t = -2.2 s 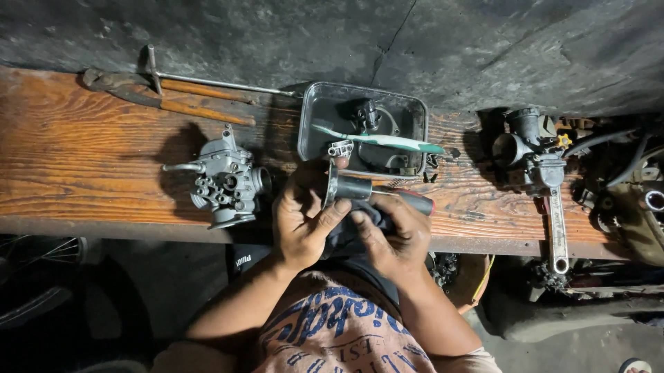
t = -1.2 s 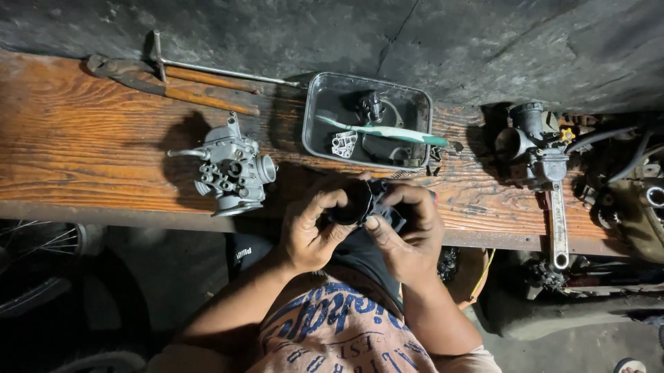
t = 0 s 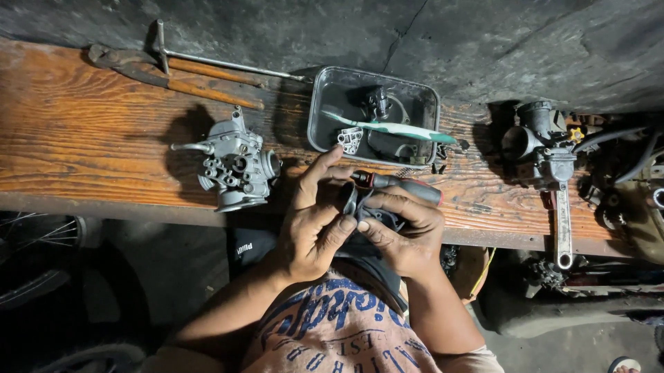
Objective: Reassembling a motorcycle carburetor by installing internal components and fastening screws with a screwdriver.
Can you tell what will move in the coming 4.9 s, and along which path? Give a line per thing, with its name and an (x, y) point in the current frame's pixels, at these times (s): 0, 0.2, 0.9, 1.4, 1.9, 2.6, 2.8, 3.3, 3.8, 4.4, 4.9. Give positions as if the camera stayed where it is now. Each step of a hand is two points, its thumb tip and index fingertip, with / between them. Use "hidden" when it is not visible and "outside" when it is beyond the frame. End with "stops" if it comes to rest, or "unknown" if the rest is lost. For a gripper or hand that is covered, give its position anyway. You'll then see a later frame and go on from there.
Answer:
dark cleaning rag: (378, 214) (380, 219) (378, 214) (387, 219) (382, 211) (382, 215) (382, 216) (386, 215) (394, 206) (379, 211) (374, 215)
left hand: (352, 220)/(364, 211) (355, 229)/(364, 215) (350, 213)/(356, 213) (364, 224)/(360, 215) (355, 212)/(363, 214) (361, 225)/(356, 223) (358, 216)/(360, 219) (371, 231)/(365, 220) (352, 224)/(351, 220) (353, 222)/(357, 217) (347, 219)/(349, 216)
right hand: (355, 219)/(366, 203) (358, 218)/(368, 195) (357, 212)/(365, 202) (372, 215)/(379, 202) (360, 209)/(368, 200) (363, 214)/(373, 207) (363, 213)/(370, 206) (372, 209)/(380, 201) (410, 185)/(418, 178) (375, 221)/(373, 203) (356, 210)/(357, 193)

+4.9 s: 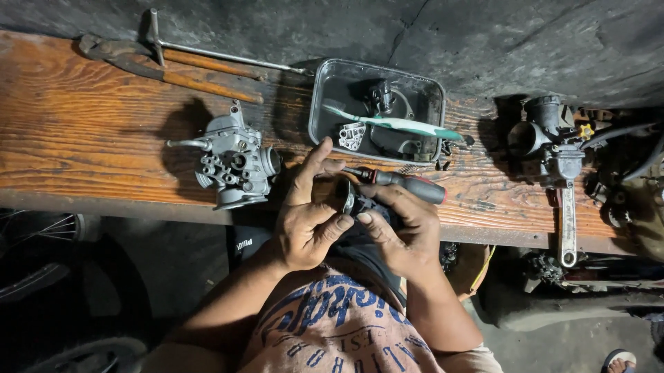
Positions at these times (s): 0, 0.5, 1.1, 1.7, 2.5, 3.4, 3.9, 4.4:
carburetor slide with rubber diaphragm and needle: (350, 198) (360, 203) (358, 199) (368, 211) (348, 201) (367, 210) (355, 204) (359, 201)
dark cleaning rag: (377, 214) (388, 216) (387, 214) (391, 230) (386, 209) (403, 207) (384, 201) (382, 212)
left hand: (349, 219)/(351, 215) (359, 234)/(367, 215) (362, 221)/(364, 215) (370, 233)/(366, 218) (336, 215)/(348, 193) (352, 227)/(351, 193) (353, 216)/(347, 196) (347, 213)/(341, 196)
right hand: (358, 209)/(360, 192) (372, 210)/(376, 193) (366, 212)/(376, 191) (384, 209)/(389, 198) (403, 191)/(409, 184) (412, 198)/(434, 190) (374, 223)/(362, 193) (377, 205)/(368, 197)

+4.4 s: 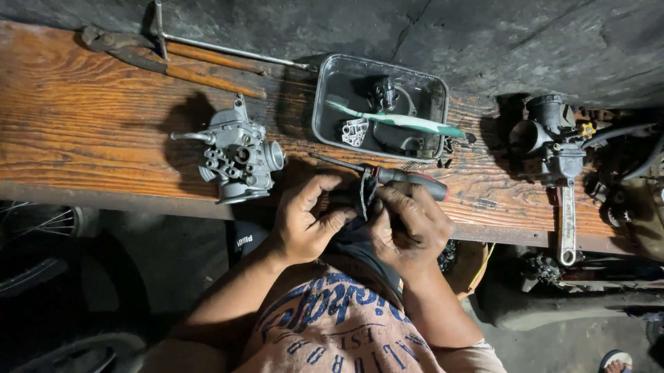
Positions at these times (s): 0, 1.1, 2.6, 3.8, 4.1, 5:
carburetor slide with rubber diaphragm and needle: (362, 197) (365, 198) (361, 178) (349, 165) (352, 169) (358, 176)
dark cleaning rag: (385, 207) (388, 206) (381, 206) (389, 197) (400, 201) (412, 196)
left hand: (349, 209)/(343, 192) (357, 205)/(350, 188) (347, 205)/(333, 185) (334, 184)/(340, 167) (336, 195)/(329, 170) (347, 199)/(333, 174)
right hand: (379, 200)/(371, 192) (385, 205)/(374, 207) (363, 201)/(391, 179) (376, 184)/(399, 165) (439, 168)/(458, 180) (458, 190)/(473, 169)

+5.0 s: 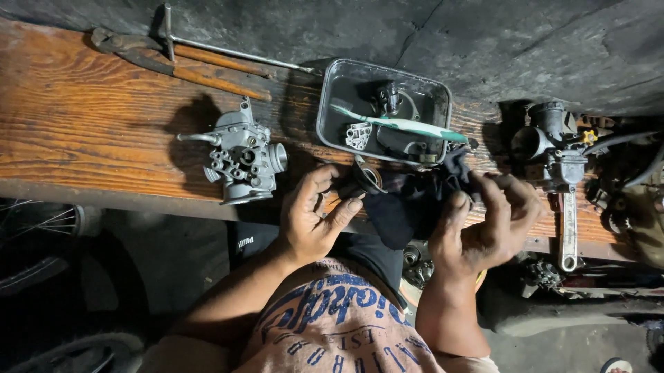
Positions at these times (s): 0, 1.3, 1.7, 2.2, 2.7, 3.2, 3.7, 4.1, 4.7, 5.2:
carburetor slide with rubber diaphragm and needle: (362, 179) (376, 196) (345, 198) (342, 186) (378, 179) (354, 178) (344, 181) (323, 179) (313, 180) (304, 183)
clean silver carburetor body: (244, 154) (244, 154) (244, 154) (253, 167) (284, 169) (281, 172) stops
left hand: (350, 202)/(338, 177) (288, 274)/(281, 228) (194, 194)/(265, 158) (253, 184)/(256, 134) (291, 194)/(260, 132) (285, 188)/(253, 141) (286, 185)/(254, 136) (286, 187)/(254, 130) (283, 190)/(254, 131) (282, 192)/(257, 134)
right hand: (462, 195)/(476, 174) (369, 214)/(383, 203) (343, 213)/(354, 198) (343, 203)/(351, 189) (378, 197)/(389, 177) (351, 195)/(368, 182) (346, 199)/(359, 188) (322, 196)/(335, 185) (311, 193)/(319, 182) (307, 210)/(308, 188)

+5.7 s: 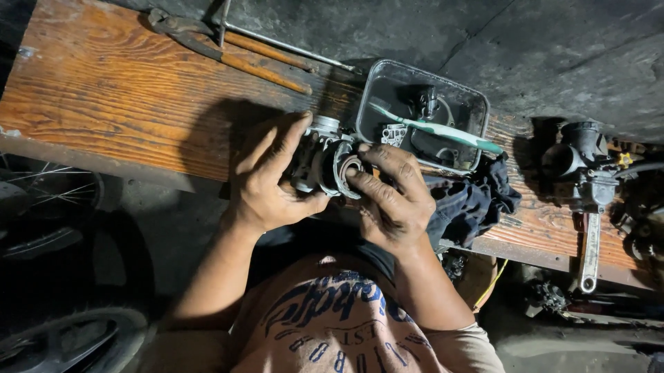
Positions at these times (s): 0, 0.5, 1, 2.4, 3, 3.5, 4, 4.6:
carburetor slide with rubber diaphragm and needle: (349, 173) (346, 170) (342, 170) (341, 171) (341, 167) stops
left hand: (326, 179)/(310, 122) (325, 183)/(312, 123) (327, 183)/(314, 125) (325, 185)/(316, 123) (336, 181)/(317, 123) (340, 206)/(315, 118) (329, 183)/(316, 120) (328, 182)/(314, 118)
right hand: (362, 204)/(345, 176) (358, 200)/(351, 179) (358, 205)/(344, 180) (341, 208)/(343, 180) (325, 218)/(326, 183) (319, 228)/(328, 176) (304, 224)/(322, 165) (307, 221)/(323, 168)

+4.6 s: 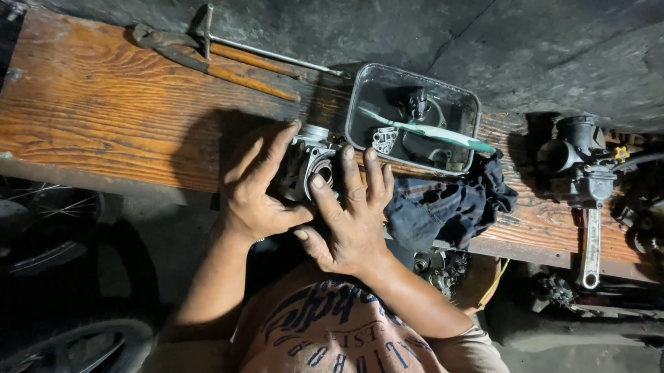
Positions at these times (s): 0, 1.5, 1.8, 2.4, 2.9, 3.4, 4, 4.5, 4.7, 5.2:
dark cleaning rag: (450, 202) (450, 202) (450, 202) (450, 202) (450, 202) (450, 202) (450, 202) (450, 202) (450, 202) (466, 210)
left hand: (317, 193)/(296, 131) (314, 193)/(301, 135) (318, 200)/(300, 136) (315, 200)/(300, 139) (316, 201)/(300, 139) (324, 196)/(302, 136) (323, 195)/(302, 134) (328, 198)/(299, 139) (322, 194)/(297, 139) (325, 203)/(293, 135)
right hand: (298, 233)/(310, 180) (328, 237)/(321, 206) (338, 236)/(339, 203) (335, 228)/(329, 206) (333, 235)/(329, 207) (318, 243)/(333, 191) (304, 235)/(315, 174) (348, 233)/(364, 196) (416, 219)/(435, 195) (440, 206)/(448, 195)

